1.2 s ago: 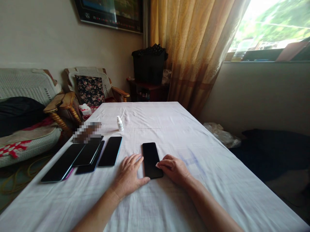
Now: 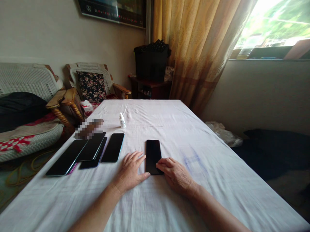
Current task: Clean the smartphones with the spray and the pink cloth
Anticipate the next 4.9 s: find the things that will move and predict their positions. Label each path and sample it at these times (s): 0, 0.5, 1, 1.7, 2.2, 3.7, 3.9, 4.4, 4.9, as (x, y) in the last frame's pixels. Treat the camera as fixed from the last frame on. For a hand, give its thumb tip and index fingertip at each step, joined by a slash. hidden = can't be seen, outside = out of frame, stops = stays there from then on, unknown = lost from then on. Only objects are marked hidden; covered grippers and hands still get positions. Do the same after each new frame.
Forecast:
small pink cloth: (157, 165) (158, 160) (154, 166) (157, 159) (155, 160) (157, 158) stops
left hand: (148, 173)/(146, 157) (147, 173)/(147, 157) (146, 173)/(147, 157) (145, 165)/(148, 154) (145, 163)/(148, 156) (144, 164)/(148, 157) (143, 164)/(145, 163) stops
right hand: (165, 169)/(154, 166) (166, 166)/(155, 162) (161, 169)/(152, 166) (162, 163)/(155, 159) (160, 165)/(153, 160) (167, 163)/(155, 158) (167, 163)/(155, 158) stops

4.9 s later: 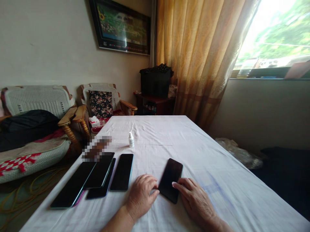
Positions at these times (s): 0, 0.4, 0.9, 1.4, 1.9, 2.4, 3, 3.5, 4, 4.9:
small pink cloth: (174, 184) (172, 186) (171, 183) (169, 190) (170, 178) (164, 177) (170, 197) (166, 192) (183, 182) (173, 184)
left hand: (155, 191)/(158, 191) (157, 190)/(158, 190) (156, 191)/(158, 190) (156, 189)/(158, 189) (154, 186)/(158, 189) (144, 180)/(152, 181) (144, 179)/(152, 181) (144, 180)/(152, 181) (153, 189)/(158, 187) (164, 202)/(160, 184)
right hand: (183, 190)/(172, 185) (180, 191)/(170, 186) (180, 189)/(169, 183) (174, 194)/(166, 189) (175, 183)/(166, 179) (169, 183)/(161, 178) (176, 201)/(168, 199) (171, 196)/(163, 194) (186, 181)/(181, 182) (181, 190)/(170, 185)

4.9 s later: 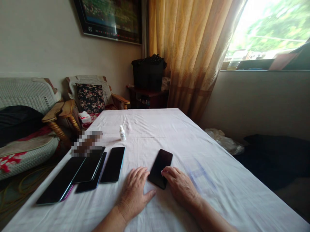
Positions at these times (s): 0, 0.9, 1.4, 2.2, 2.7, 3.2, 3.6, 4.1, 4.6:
small pink cloth: (163, 173) (163, 169) (165, 166) (165, 169) (162, 183) (162, 182) (162, 178) (164, 183) (164, 185)
left hand: (154, 189)/(150, 173) (152, 182)/(151, 169) (152, 182)/(152, 169) (151, 180)/(153, 169) (148, 178)/(149, 177) (143, 173)/(148, 174) (142, 181)/(148, 173) (137, 187)/(149, 182) (139, 189)/(149, 182)
right hand: (169, 177)/(159, 173) (165, 176)/(160, 172) (170, 174)/(162, 168) (171, 176)/(162, 169) (168, 186)/(160, 185) (167, 184)/(160, 184) (169, 180)/(160, 179) (171, 185)/(161, 184) (171, 188)/(161, 186)

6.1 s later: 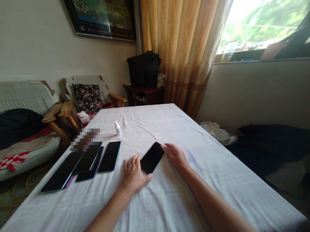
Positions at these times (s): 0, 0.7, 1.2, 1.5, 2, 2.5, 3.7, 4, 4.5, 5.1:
black smartphone: (152, 158) (139, 156) (143, 154) (147, 160) (150, 164) (147, 159) (147, 159) (146, 157) stops
small pink cloth: (163, 147) (145, 146) (157, 139) (161, 143) (165, 152) (162, 151) (161, 146) (156, 148) (150, 151) (148, 153)
left hand: (147, 173)/(142, 159) (131, 171)/(128, 155) (127, 165)/(130, 155) (129, 169)/(136, 165) (136, 174)/(141, 171) (135, 172)/(137, 166) (136, 172)/(139, 166) (135, 170)/(138, 165) stops
right hand: (165, 147)/(164, 146) (147, 146)/(146, 147) (159, 142)/(157, 140) (163, 145)/(160, 144) (167, 151)/(164, 152) (165, 153)/(161, 149) (166, 151)/(160, 145) (163, 153)/(155, 147) (157, 158)/(149, 151) (156, 159)/(146, 153)

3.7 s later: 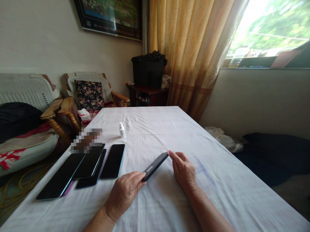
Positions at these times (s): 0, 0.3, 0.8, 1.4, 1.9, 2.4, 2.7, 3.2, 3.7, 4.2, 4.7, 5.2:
black smartphone: (155, 166) (154, 165) (154, 164) (154, 164) (152, 163) (149, 163) (147, 164) (146, 166) (148, 167) stops
small pink cloth: (169, 153) (165, 154) (158, 158) (156, 160) (163, 154) (163, 148) (158, 149) (161, 151) (162, 150) (158, 156) (157, 156) (158, 153)
left hand: (145, 182)/(147, 175) (143, 180)/(146, 174) (142, 178)/(145, 172) (141, 178)/(145, 173) (142, 178)/(144, 174) (139, 175)/(141, 165) (139, 176)/(142, 166) (135, 178)/(137, 167) (137, 183)/(137, 173) (139, 186)/(138, 178) stops
right hand: (175, 158)/(168, 151) (171, 161)/(163, 153) (166, 166)/(157, 157) (164, 167)/(154, 160) (169, 160)/(162, 153) (164, 150)/(161, 148) (160, 152)/(156, 148) (163, 153)/(160, 152) (163, 152)/(160, 151) (162, 158)/(156, 157) (162, 157)/(155, 156) (162, 156)/(156, 153)

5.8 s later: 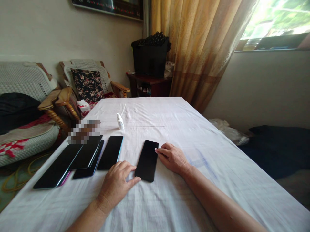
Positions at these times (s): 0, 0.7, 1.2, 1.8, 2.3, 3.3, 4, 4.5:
small pink cloth: (156, 150) (160, 145) (160, 147) (157, 146) (156, 149) (155, 152) (155, 147) (155, 146)
right hand: (159, 153)/(154, 151) (161, 147)/(158, 144) (160, 147)/(160, 148) (162, 150)/(155, 146) (163, 154)/(154, 150) (162, 156)/(153, 151) (162, 151)/(153, 147) (162, 151)/(154, 147)

